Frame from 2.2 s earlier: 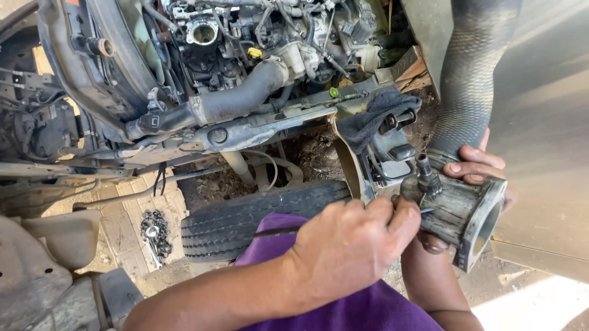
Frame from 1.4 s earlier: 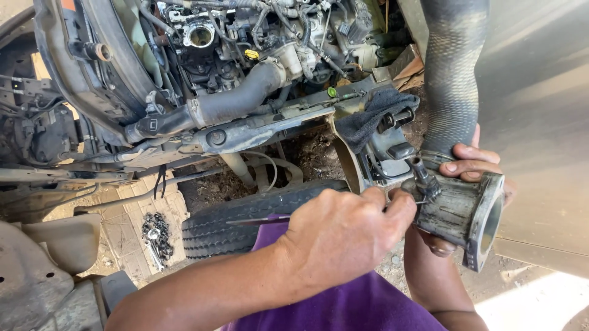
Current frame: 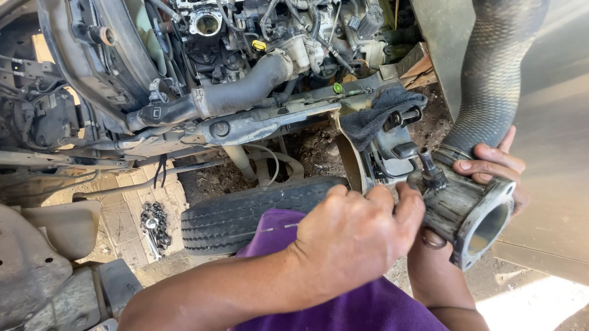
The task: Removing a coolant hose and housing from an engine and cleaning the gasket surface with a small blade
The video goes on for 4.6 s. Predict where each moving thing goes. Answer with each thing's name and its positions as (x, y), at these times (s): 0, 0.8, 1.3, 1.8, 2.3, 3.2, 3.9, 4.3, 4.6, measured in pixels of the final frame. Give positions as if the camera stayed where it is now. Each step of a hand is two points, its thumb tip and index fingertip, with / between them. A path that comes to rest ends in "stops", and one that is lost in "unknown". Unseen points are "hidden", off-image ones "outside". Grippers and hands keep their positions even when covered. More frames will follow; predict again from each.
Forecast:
black coolant hose with metal housing: (474, 133) (461, 135) (450, 137) (446, 136) (453, 132) (472, 135) (480, 136) stops
thin metal scraper blade: (285, 227) (284, 221) (278, 221) (279, 219) (275, 220) (277, 216) (270, 219) (278, 221) (280, 222)
left hand: (392, 205)/(398, 180) (396, 199)/(402, 178) (395, 195)/(399, 170) (387, 182)/(389, 160) (388, 200)/(391, 189) (387, 196)/(392, 171) (387, 198)/(390, 179) (386, 192)/(386, 176) (386, 185)/(384, 174)
right hand: (422, 232)/(482, 181) (442, 254)/(482, 178) (450, 244)/(475, 172) (431, 234)/(468, 173) (426, 247)/(469, 175) (415, 236)/(473, 177) (439, 183)/(460, 183) (447, 176)/(464, 178) (446, 172)/(456, 177)

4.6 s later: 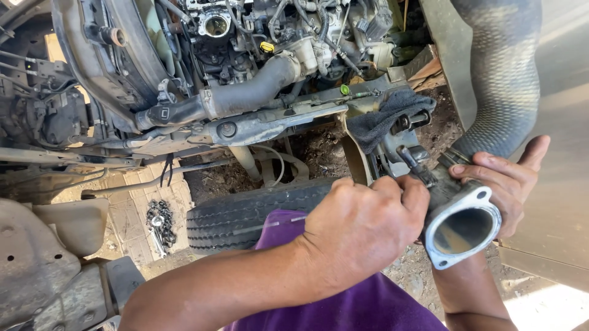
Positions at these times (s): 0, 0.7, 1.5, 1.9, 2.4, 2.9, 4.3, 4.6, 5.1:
black coolant hose with metal housing: (492, 138) (496, 141) (499, 141) (500, 141) (467, 131) (501, 155) (324, 151) (312, 154) (317, 147)
thin metal scraper blade: (287, 221) (280, 219) (277, 215) (281, 222) (275, 222) (305, 195) (430, 173) (419, 175) (414, 174)
left hand: (394, 186)/(393, 175) (382, 183)/(381, 168) (377, 182)/(376, 172) (381, 190)/(382, 172) (366, 185)/(365, 170) (319, 202)/(301, 204) (404, 179)/(411, 167) (399, 183)/(403, 169) (392, 187)/(402, 166)
right hand: (457, 174)/(467, 179) (450, 185)/(456, 180) (446, 178)/(449, 186) (441, 169)/(451, 179) (424, 191)/(460, 166) (463, 227)/(556, 202) (482, 180)/(427, 158) (464, 176)/(418, 161) (459, 181)/(419, 161)

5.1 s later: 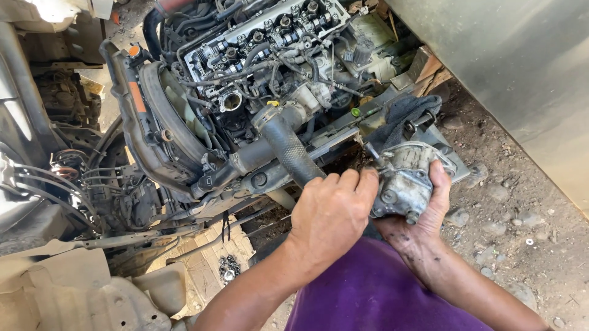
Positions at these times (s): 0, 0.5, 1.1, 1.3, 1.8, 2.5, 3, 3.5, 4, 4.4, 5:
black coolant hose with metal housing: (308, 173) (311, 175) (322, 176) (326, 173) (333, 167) (352, 163) (331, 182) (334, 174) (339, 174) (355, 175) (360, 160)
thin metal scraper blade: (379, 171) (380, 170) hidden hidden hidden hidden (379, 186) (376, 183) (374, 181) (335, 192) (334, 223)
left hand: (364, 188)/(367, 168) (366, 184)/(369, 172) (360, 186)/(366, 170) (360, 184)/(365, 175) (361, 185)/(362, 175) (360, 187)/(366, 173) (365, 191)/(369, 182) (365, 184)/(368, 174) (364, 189)/(369, 185) (333, 201)/(341, 197) (327, 187)/(323, 190)
right hand: (440, 160)/(406, 153) (437, 162)/(405, 153) (437, 163)/(408, 155) (435, 168)/(411, 156) (427, 170)/(413, 157) (421, 170)/(412, 160) (436, 168)/(413, 151) (433, 163)/(412, 147) (458, 160)/(402, 153) (478, 158)/(416, 143) (446, 210)/(397, 160)

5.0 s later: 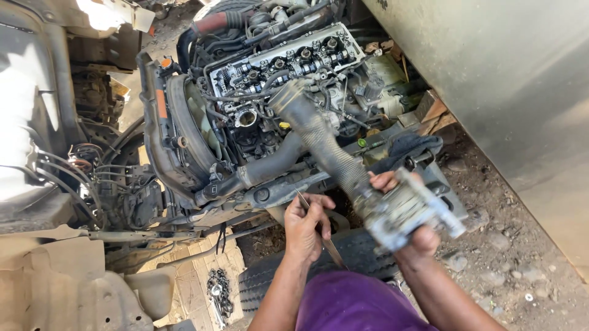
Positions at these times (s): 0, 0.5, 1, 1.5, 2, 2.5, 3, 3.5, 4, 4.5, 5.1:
black coolant hose with metal housing: (354, 181) (323, 201) (346, 201) (409, 244) (546, 268) (577, 280) outside outside outside outside outside
thin metal scraper blade: (324, 239) hidden hidden hidden (302, 253) (353, 257) (359, 164) (355, 176) (351, 187) (425, 188) (549, 227)
left hand: (322, 203)/(318, 205) (330, 211)/(333, 204) (348, 219)/(334, 191) (399, 251)/(398, 211) (310, 213)/(312, 230) (361, 225)/(365, 235) (359, 170)/(366, 153) (367, 149)/(362, 141) (369, 169)/(368, 166) (422, 192)/(427, 188) (521, 221)/(523, 218)
right hand: (428, 241)/(390, 187) (356, 280)/(343, 228) (347, 253)/(344, 232) (348, 264)/(353, 246) (515, 263)/(476, 223) (540, 268)/(511, 242) outside outside/(583, 326) outside/(574, 275) outside/(540, 187) outside

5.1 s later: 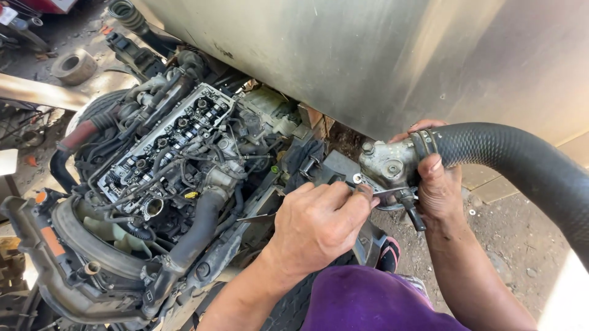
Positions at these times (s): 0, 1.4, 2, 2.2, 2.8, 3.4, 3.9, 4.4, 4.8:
black coolant hose with metal housing: (465, 143) (459, 143) (460, 139) (464, 141) (483, 146) (476, 148) (480, 153) stops
thin metal scraper blade: (385, 192) (390, 190) (402, 194) (396, 177) (404, 195) (402, 180) (399, 173) (401, 182) (399, 173)
left hand: (368, 197)/(367, 195) (375, 194)/(375, 199) (386, 193)/(385, 197) (383, 185)/(382, 191) (380, 193)/(386, 197) (386, 187)/(380, 198) (386, 181)/(378, 198) (388, 186)/(375, 199) (389, 180)/(380, 189)
right hand: (429, 159)/(417, 130) (455, 166)/(421, 129) (453, 161)/(426, 127) (466, 162)/(429, 128) (485, 151)/(436, 131) (466, 165)/(434, 131) (484, 164)/(441, 140) (481, 164)/(439, 143) (476, 166)/(435, 142)

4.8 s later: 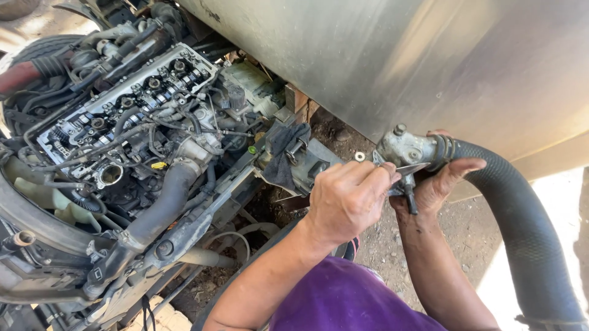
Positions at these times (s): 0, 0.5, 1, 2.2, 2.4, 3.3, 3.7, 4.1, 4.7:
black coolant hose with metal housing: (479, 158) (483, 158) (480, 182) (477, 173) (475, 174) (472, 185) (465, 181) (469, 187) (447, 155)
thin metal scraper blade: (409, 169) (417, 180) (411, 166) (409, 165) (411, 174) (401, 161) (403, 162) (413, 184) (353, 160)
left hand: (397, 175)/(386, 184) (402, 182)/(393, 187) (397, 171)/(391, 176) (393, 172)/(389, 186) (398, 173)/(387, 181) (387, 167)/(381, 175) (396, 169)/(387, 185) (393, 178)/(389, 184) (347, 160)/(345, 164)
right hand: (477, 169)/(433, 143) (482, 169)/(438, 141) (489, 164)/(445, 157) (467, 158)/(436, 143) (467, 159)/(429, 148) (474, 161)/(439, 157) (468, 158)/(436, 163) (470, 158)/(437, 151) (436, 136)/(405, 147)

